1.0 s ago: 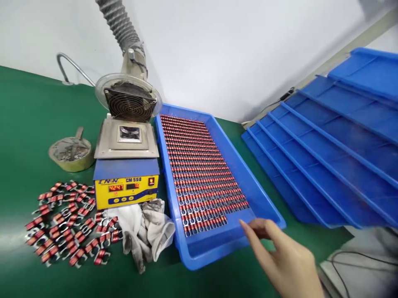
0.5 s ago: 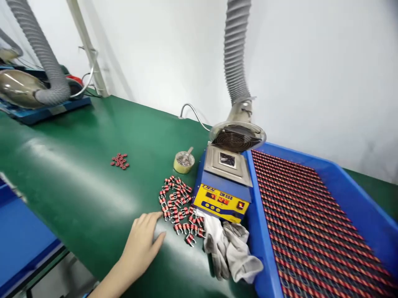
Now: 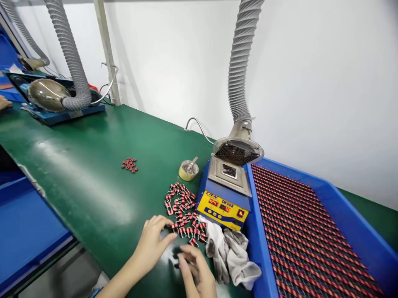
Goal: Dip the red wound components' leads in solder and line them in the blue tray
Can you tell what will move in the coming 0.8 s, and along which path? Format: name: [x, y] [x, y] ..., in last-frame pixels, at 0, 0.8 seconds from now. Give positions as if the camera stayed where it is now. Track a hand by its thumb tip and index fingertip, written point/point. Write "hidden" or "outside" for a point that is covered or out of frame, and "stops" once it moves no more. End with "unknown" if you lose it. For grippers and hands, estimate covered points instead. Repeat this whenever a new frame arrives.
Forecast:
small bunch of red wound components: [175, 226] [184, 255]
left hand: [174, 232]/[175, 228] [196, 232]/[195, 243]

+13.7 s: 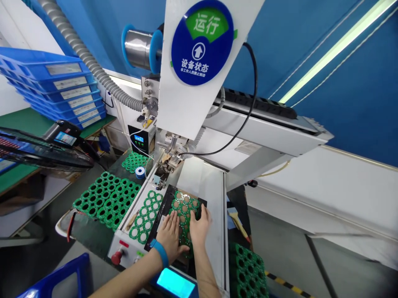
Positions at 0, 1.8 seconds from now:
green circuit board panel: [183, 217] [176, 228]
left hand: [191, 246]/[179, 217] [137, 263]/[135, 275]
right hand: [194, 210]/[201, 203] [173, 208]/[180, 195]

